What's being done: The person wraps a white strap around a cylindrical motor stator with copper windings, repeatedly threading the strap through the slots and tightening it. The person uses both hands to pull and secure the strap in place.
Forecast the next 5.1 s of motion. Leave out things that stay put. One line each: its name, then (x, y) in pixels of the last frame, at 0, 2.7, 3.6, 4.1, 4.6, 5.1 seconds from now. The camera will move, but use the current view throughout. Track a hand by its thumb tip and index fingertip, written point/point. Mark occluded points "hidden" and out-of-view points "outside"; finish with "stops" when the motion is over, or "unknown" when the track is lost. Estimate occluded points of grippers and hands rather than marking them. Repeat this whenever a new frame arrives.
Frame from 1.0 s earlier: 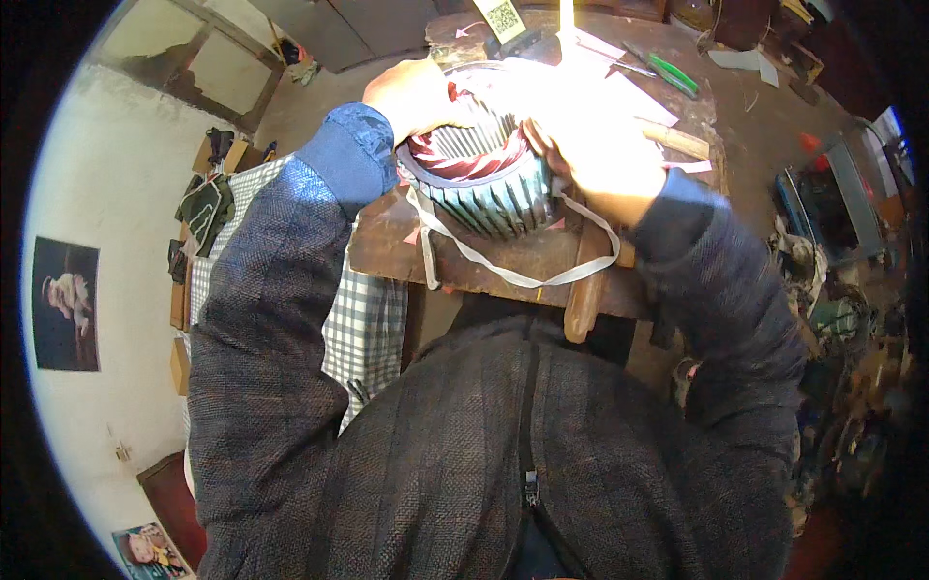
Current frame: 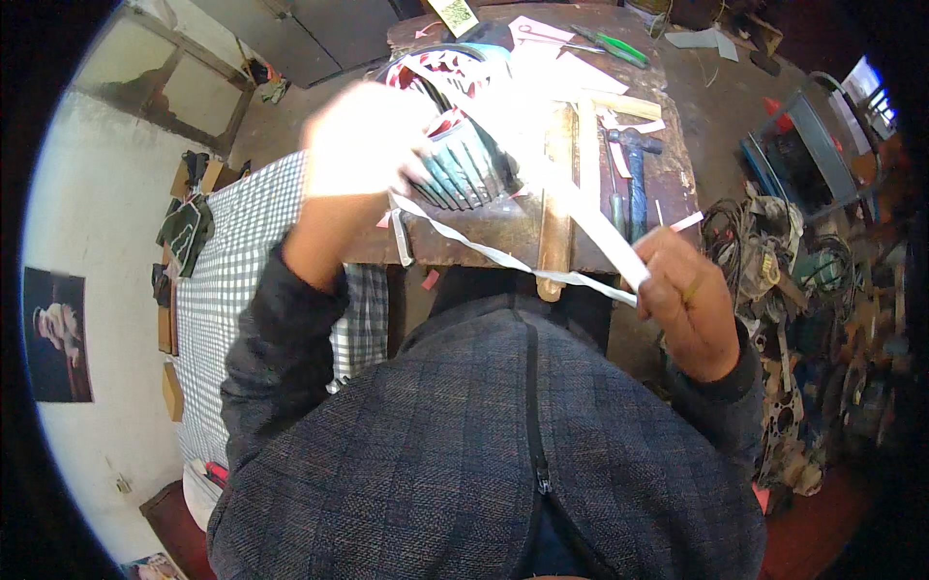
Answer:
white fabric strap: (584, 215) (326, 151) (332, 228) (318, 140) (328, 129) (331, 126)
thin yellow threading tool: (692, 287) (737, 261) (426, 190) hidden hidden hidden
right hand: (637, 286)/(648, 291) (624, 329)/(624, 316) (413, 231)/(409, 210) (440, 159)/(406, 123) (485, 166)/(445, 143) (431, 123)/(411, 101)

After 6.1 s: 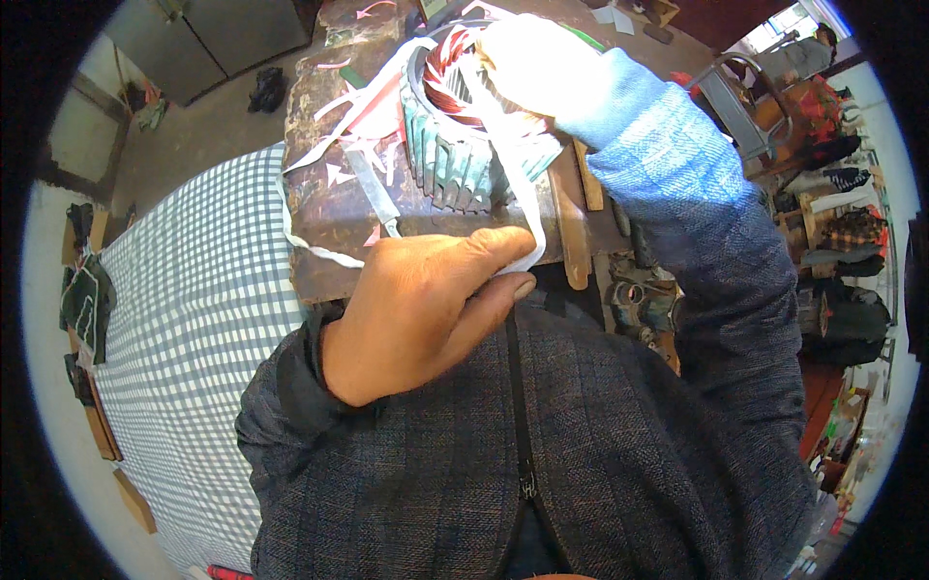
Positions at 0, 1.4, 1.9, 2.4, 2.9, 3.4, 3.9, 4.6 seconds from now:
white fabric strap: (520, 181) (334, 237) (325, 235) (320, 231) (320, 234) (294, 230) (443, 223) (602, 116)
left hand: (517, 289)/(527, 239) (529, 212)/(520, 194) (527, 210)/(527, 187) (515, 211)/(524, 177) (516, 193)/(524, 156) (438, 150)/(438, 106) (383, 75)/(385, 74) (598, 225)/(599, 135)
right hand: (495, 72)/(475, 43) (500, 79)/(482, 65) (473, 67)/(466, 54) (488, 100)/(458, 69) (477, 83)/(475, 52) outside (476, 17)/(468, 17) (458, 5)/(461, 10)

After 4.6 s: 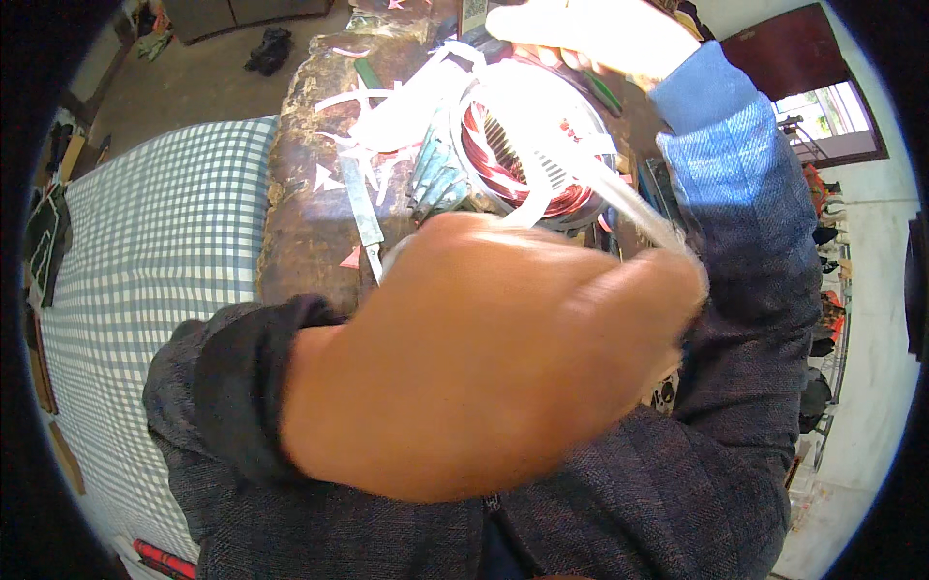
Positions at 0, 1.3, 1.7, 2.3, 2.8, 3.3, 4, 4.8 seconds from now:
white fabric strap: (610, 188) hidden (168, 223) (338, 273) (353, 240) stops
right hand: (520, 45)/(517, 48) (626, 129)/(588, 80) (563, 62)/(558, 87) (496, 114)/(492, 89) (530, 92)/(515, 87) (519, 91)/(523, 78) (525, 93)/(510, 82) (533, 85)/(519, 80)

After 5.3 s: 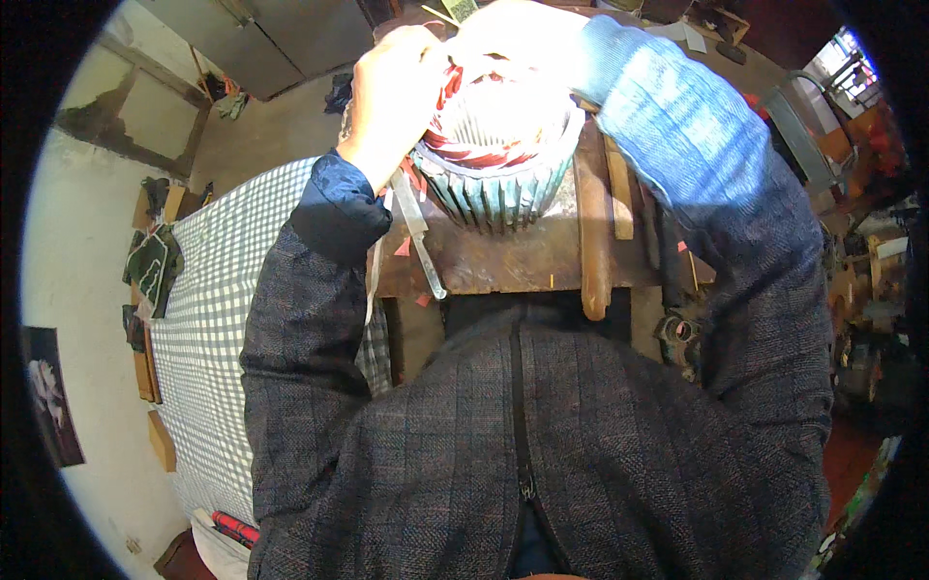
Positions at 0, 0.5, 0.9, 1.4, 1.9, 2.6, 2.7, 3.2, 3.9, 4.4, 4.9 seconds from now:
white fabric strap: (377, 254) (385, 221) (385, 216) (382, 220) (382, 221) (405, 195) (397, 170) (624, 141) (636, 304) (565, 134) (608, 283)
thin yellow threading tool: (441, 16) (447, 13) (451, 11) (456, 27) (463, 38) (468, 45) (468, 40) hidden hidden (610, 70) (598, 95)
left hand: (442, 52)/(432, 53) (445, 49)/(427, 56) (449, 61)/(438, 59) (453, 89)/(446, 68) (437, 83)/(427, 75) outside outside (625, 260)/(639, 216) (542, 218)/(539, 176) (540, 210)/(543, 186) (552, 226)/(535, 201)
right hand: (473, 80)/(466, 84) (458, 45)/(471, 57) (481, 82)/(480, 83) (489, 78)/(492, 77) (483, 80)/(487, 78) (465, 85)/(484, 75) (470, 77)/(486, 68) (488, 84)/(460, 77) (585, 178)/(555, 145) (601, 152)/(571, 120) (450, 91)/(449, 88)

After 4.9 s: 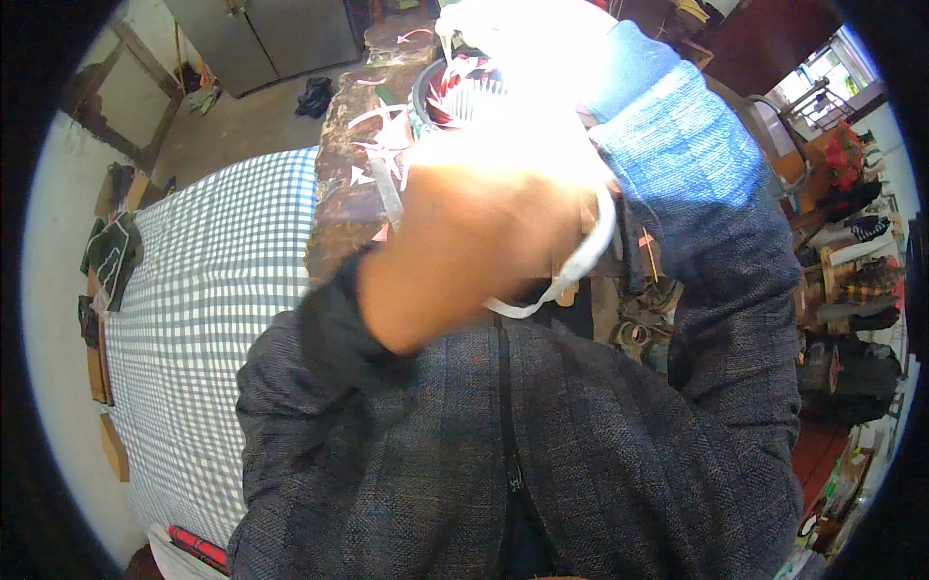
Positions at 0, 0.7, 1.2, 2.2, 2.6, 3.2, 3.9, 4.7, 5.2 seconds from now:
white fabric strap: (592, 246) (489, 128) (486, 204) (437, 109) (362, 101) (392, 88) (454, 126) (529, 226) (543, 215)
thin yellow threading tool: (593, 88) (578, 116) (570, 111) (555, 102) (538, 85) hidden hidden (515, 141) (619, 263)
left hand: (568, 168)/(553, 151) (441, 46)/(444, 34) (487, 89)/(496, 75) (425, 47)/(427, 38) (428, 57)/(424, 46) (396, 33)/(415, 51) (388, 42)/(368, 73) (602, 399)/(602, 374) (490, 199)/(486, 174)
right hand: (470, 73)/(468, 72) (498, 7)/(482, 9) (517, 42)/(533, 67) (485, 11)/(480, 37) (560, 54)/(546, 74) (515, 3)/(514, 16) (497, 22)/(507, 29) (479, 161)/(469, 168) (589, 300)/(557, 298)

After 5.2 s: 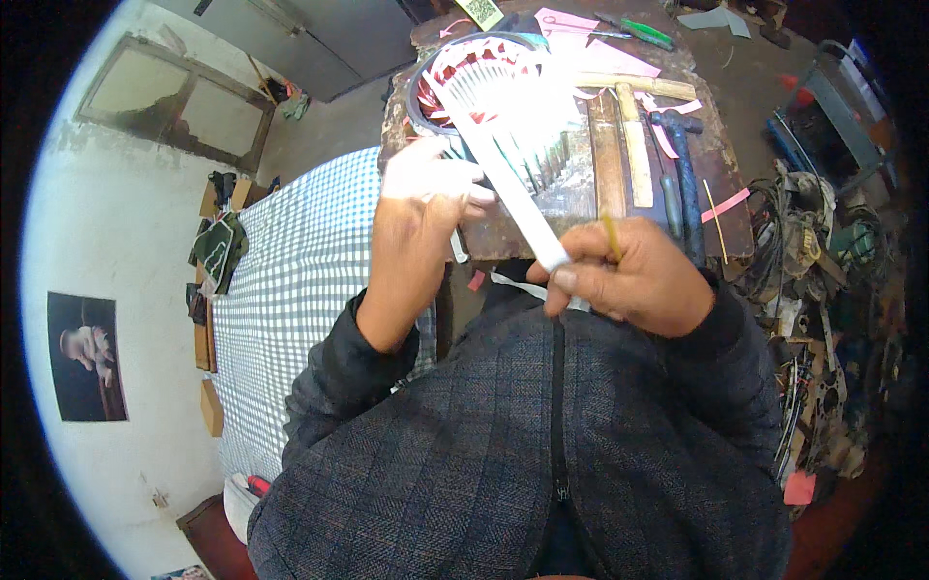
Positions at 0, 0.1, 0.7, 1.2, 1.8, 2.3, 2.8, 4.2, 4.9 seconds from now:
white fabric strap: (508, 188) (505, 216) (431, 270) (547, 256) (476, 188) (380, 263) (321, 269) (271, 166) (214, 176)
thin yellow threading tool: (611, 236) (595, 268) (581, 250) (562, 184) (564, 254) (503, 246) (522, 242) hidden hidden
left hand: (452, 181)/(462, 156) (464, 174)/(494, 168) (321, 208)/(362, 198) (565, 298)/(576, 293) (486, 238)/(485, 189) (277, 196)/(306, 182) (189, 244)/(180, 211) (175, 325)/(170, 312) (145, 318)/(129, 267)
right hand: (563, 279)/(539, 277) (552, 308)/(529, 303) (558, 275)/(548, 262) (517, 229)/(512, 220) (517, 268)/(519, 258) (464, 298)/(465, 291) (465, 300)/(474, 301) unknown

